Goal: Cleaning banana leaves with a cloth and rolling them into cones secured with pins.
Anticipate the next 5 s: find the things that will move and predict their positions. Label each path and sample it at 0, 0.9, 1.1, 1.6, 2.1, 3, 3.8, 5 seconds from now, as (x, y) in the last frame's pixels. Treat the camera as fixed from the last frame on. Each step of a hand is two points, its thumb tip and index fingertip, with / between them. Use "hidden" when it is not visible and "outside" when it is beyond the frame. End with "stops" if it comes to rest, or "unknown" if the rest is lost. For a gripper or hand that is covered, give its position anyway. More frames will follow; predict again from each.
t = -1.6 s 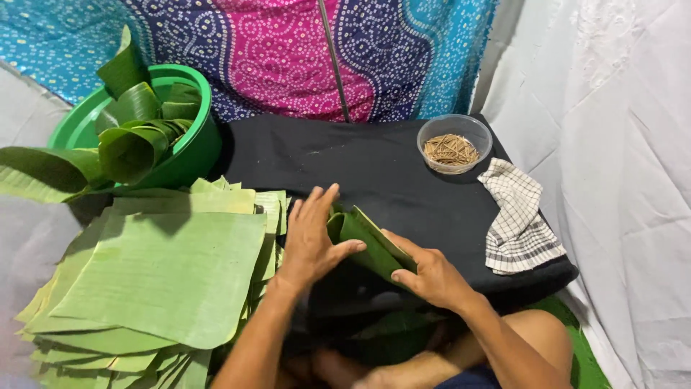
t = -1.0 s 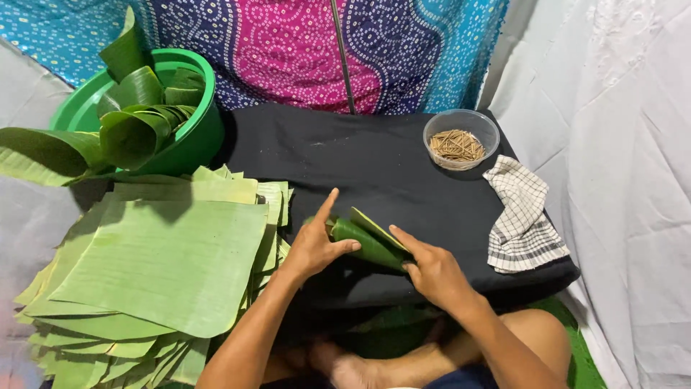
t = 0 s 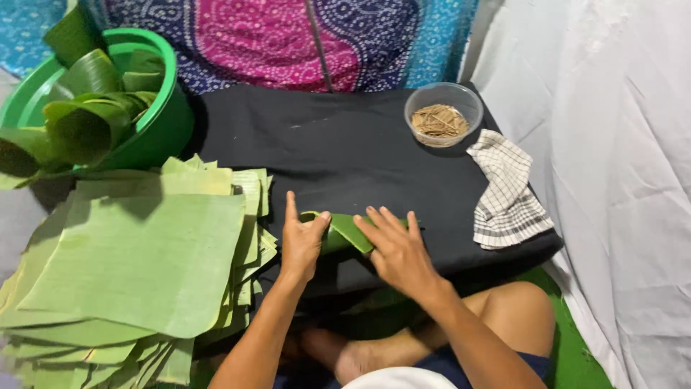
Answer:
left hand: (327, 216)/(290, 196) (350, 228)/(322, 196) (354, 234)/(327, 192) (344, 227)/(328, 182) (347, 229)/(332, 188) (348, 231)/(335, 193) (345, 233)/(318, 190) (343, 224)/(316, 179)
right hand: (371, 252)/(358, 218) (367, 247)/(358, 219) (365, 251)/(361, 221) (422, 214)/(399, 218) (413, 233)/(402, 228) (406, 235)/(396, 227) (409, 237)/(400, 227) (401, 237)/(397, 224)

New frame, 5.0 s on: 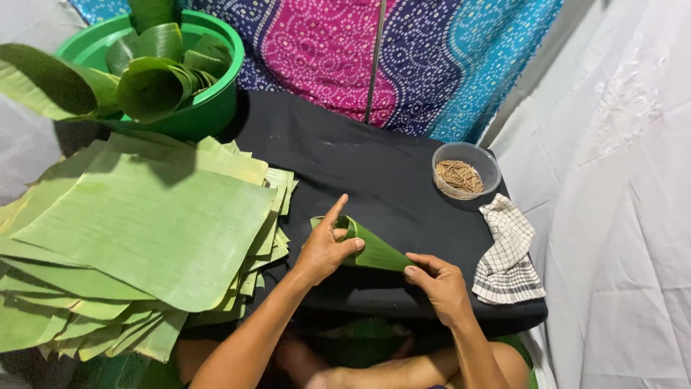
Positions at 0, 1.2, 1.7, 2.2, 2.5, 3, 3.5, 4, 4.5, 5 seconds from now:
rolled banana leaf cone: (370, 250) (371, 253) (370, 249) (370, 239) (370, 237) (373, 243) (388, 252) (382, 256) (382, 258) (386, 247)
left hand: (362, 243)/(344, 195) (360, 248)/(354, 208) (365, 260)/(353, 205) (359, 241)/(343, 204) (354, 239)/(337, 208) (360, 243)/(351, 207) (374, 264)/(378, 207) (375, 253)/(377, 207) (377, 259)/(381, 206) (349, 207)/(323, 158)
right hand: (409, 269)/(406, 256) (373, 284)/(379, 224) (383, 269)/(378, 224) (368, 262)/(368, 238) (372, 263)/(362, 243) (384, 262)/(388, 245) (385, 268)/(386, 237) (376, 280)/(394, 231) (374, 279)/(387, 236) (389, 261)/(382, 247)

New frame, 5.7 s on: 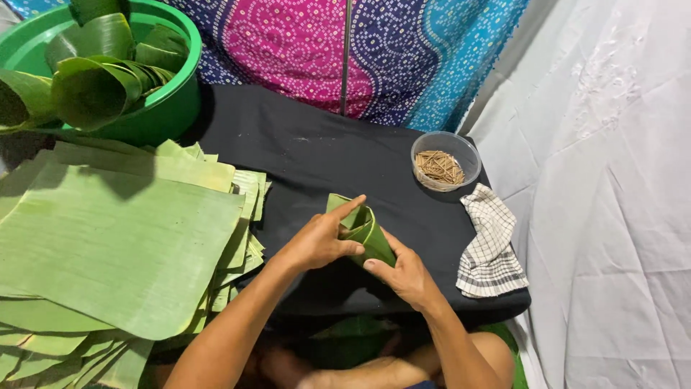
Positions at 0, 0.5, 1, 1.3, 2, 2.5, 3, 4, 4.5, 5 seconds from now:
rolled banana leaf cone: (373, 240) (381, 232) (421, 208) (424, 207) (424, 208) (425, 212) (421, 211) (390, 216) (369, 232) (363, 234)
small wooden pin: hidden hidden hidden hidden hidden hidden hidden (396, 226) (370, 246) (365, 251)
left hand: (360, 253)/(363, 194) (376, 236)/(366, 191) (409, 207)/(396, 175) (412, 205)/(399, 175) (414, 207)/(402, 178) (413, 211)/(402, 183) (410, 211)/(398, 183) (375, 223)/(359, 193) (356, 244)/(337, 212) (350, 247)/(331, 218)
right hand: (367, 263)/(370, 227) (392, 244)/(394, 216) (456, 185)/(451, 179) (447, 193)/(444, 185) (441, 195)/(438, 190) (447, 186)/(449, 183) (447, 181)/(447, 174) (401, 233)/(403, 226) (373, 252)/(375, 245) (371, 257)/(369, 250)

